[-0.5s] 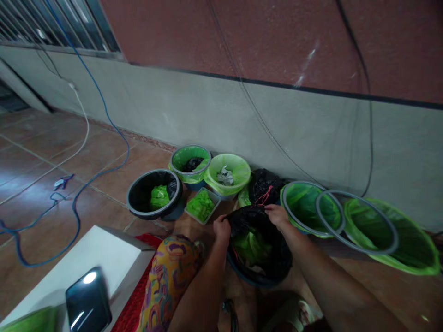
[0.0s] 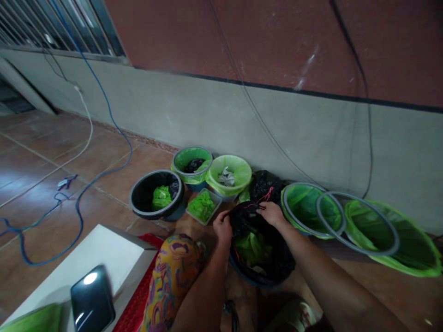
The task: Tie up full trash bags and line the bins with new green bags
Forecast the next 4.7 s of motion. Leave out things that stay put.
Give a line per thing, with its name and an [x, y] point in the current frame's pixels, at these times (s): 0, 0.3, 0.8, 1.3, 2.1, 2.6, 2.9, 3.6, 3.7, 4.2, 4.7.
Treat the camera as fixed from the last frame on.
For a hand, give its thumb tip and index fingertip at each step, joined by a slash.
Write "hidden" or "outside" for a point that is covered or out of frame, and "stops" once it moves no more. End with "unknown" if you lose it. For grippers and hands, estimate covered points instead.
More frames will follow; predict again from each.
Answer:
black trash bag with red drawstring: [260, 244] [258, 245] [255, 243] [257, 244] [293, 261] [293, 267] [282, 256] [275, 249] [275, 250] [277, 252] [271, 250]
right hand: [258, 210]/[257, 207] [269, 211]/[269, 206] [281, 218]/[277, 218] [279, 214]/[275, 217] [295, 218]/[286, 216] [276, 233]/[270, 223] [280, 217]/[279, 227] [296, 231]/[287, 229] [289, 237]/[278, 235] [284, 220]/[276, 216] [288, 239]/[283, 242]

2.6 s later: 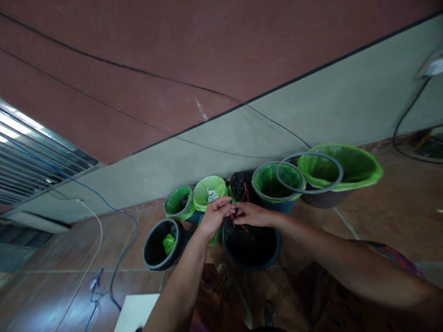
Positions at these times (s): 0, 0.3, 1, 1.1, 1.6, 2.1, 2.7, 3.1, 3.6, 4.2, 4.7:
left hand: [234, 205]/[233, 201] [230, 206]/[230, 201] [233, 209]/[235, 212] [236, 209]/[239, 210] [250, 220]/[253, 224] [244, 214]/[248, 216] [243, 221]/[248, 221] [242, 217]/[246, 218] [241, 221]/[243, 225] [237, 208]/[238, 214] [245, 213]/[247, 216]
right hand: [234, 222]/[231, 217] [236, 208]/[239, 215] [255, 210]/[251, 212] [249, 218]/[245, 221] [242, 208]/[237, 208] [255, 219]/[256, 223] [246, 219]/[243, 224] [245, 220]/[242, 223] [250, 207]/[247, 210] [245, 207]/[240, 210] [243, 210]/[234, 202]

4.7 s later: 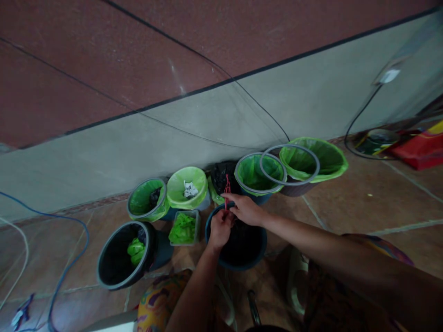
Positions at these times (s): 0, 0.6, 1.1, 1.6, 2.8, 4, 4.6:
left hand: [234, 213]/[235, 216] [224, 214]/[228, 217] [222, 215]/[226, 218] [222, 215]/[227, 220] [230, 222]/[227, 216] [237, 227]/[233, 228] [227, 222]/[229, 226]
right hand: [232, 210]/[221, 201] [233, 220]/[224, 200] [231, 220]/[228, 217] [233, 220]/[226, 208] [236, 218]/[231, 221] stops

